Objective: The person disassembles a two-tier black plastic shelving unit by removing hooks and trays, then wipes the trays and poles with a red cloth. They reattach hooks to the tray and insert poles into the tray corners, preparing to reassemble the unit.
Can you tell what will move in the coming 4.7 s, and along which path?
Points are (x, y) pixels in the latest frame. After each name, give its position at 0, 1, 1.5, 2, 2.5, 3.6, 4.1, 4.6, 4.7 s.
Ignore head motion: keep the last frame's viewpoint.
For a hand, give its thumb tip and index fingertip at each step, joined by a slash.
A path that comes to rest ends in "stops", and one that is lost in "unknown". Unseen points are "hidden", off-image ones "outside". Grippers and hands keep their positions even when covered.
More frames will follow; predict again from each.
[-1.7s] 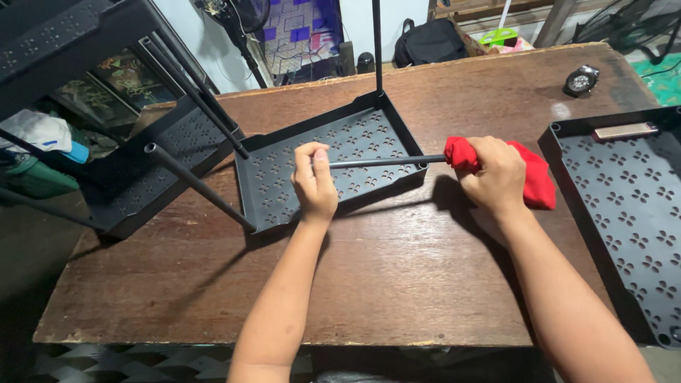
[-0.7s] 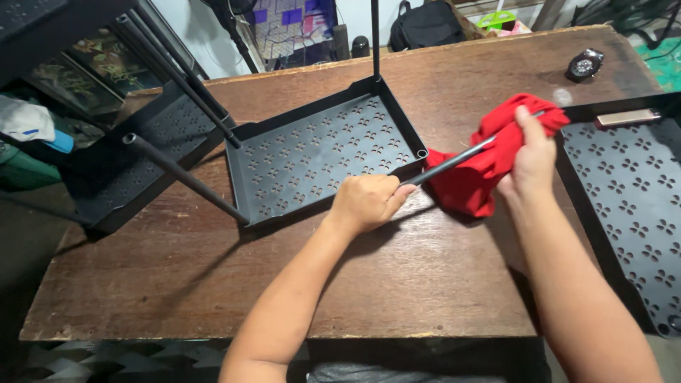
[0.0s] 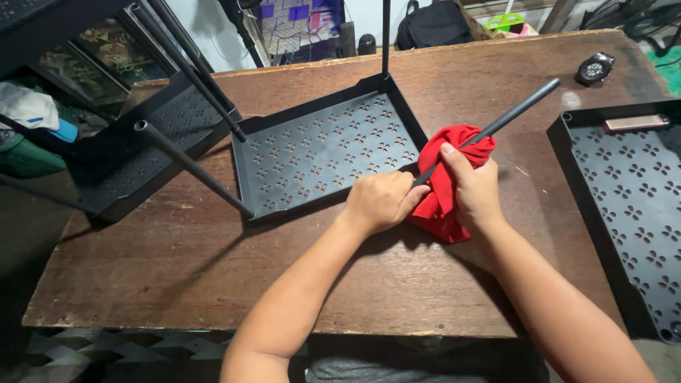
red cloth: (447, 186) (448, 181) (465, 174) (450, 176) (503, 163) (520, 175) (507, 178) (514, 176) (514, 175)
black pole: (477, 138) (476, 142) (480, 149) (451, 165) (427, 164) (428, 166) (661, 201) (602, 220) (599, 222)
left hand: (426, 190)/(403, 193) (426, 191)/(405, 193) (429, 193)/(406, 195) (418, 182)/(404, 164) (410, 177)/(405, 165) (388, 124)/(390, 127) (567, 210)/(574, 169) (567, 228)/(592, 197) (566, 228)/(593, 197)
right hand: (447, 147)/(444, 147) (456, 144)/(450, 144) (485, 129)/(478, 133) (443, 168)/(443, 147) (444, 167)/(449, 149) (467, 210)/(474, 187) (672, 254)/(679, 240) (617, 240)/(617, 225) (610, 239)/(607, 225)

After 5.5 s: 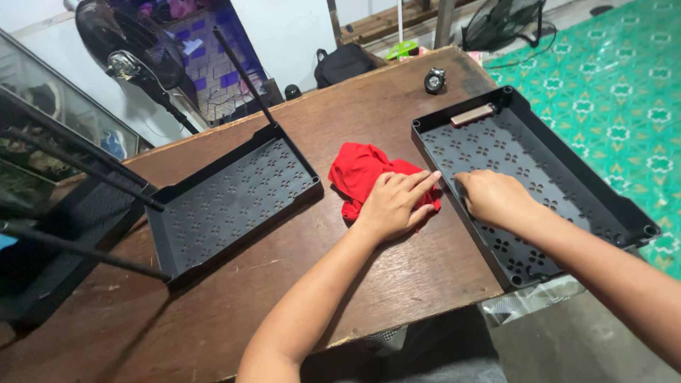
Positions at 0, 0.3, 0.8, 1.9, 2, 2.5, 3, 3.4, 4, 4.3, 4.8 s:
red cloth: (367, 178) (350, 182) (346, 185) (326, 182) (325, 180) (324, 179) (313, 178) (292, 180) (254, 172) stops
black perforated tray with upright poles: (233, 203) (233, 203) (233, 195) (252, 218) (252, 218) (258, 221) (257, 219) (257, 217) (264, 218) (266, 221) (263, 223)
black pole: (245, 77) (245, 77) (245, 77) (280, 90) (281, 91) (286, 90) stops
left hand: (432, 209)/(437, 173) (408, 195)/(409, 166) (308, 191)/(297, 175) (295, 128)/(277, 117) (301, 127)/(291, 114) (300, 142)/(298, 132) (301, 140)/(296, 134) (302, 138)/(296, 131) (297, 148)/(300, 137) stops
right hand: (469, 191)/(457, 179) (442, 190)/(437, 178) (358, 189)/(350, 153) (342, 144)/(336, 146) (342, 144)/(336, 146) (338, 143)/(339, 147) (334, 142)/(334, 146) (322, 140)/(332, 125) (275, 112)/(281, 113) (276, 107)/(287, 123) (275, 107)/(285, 123)

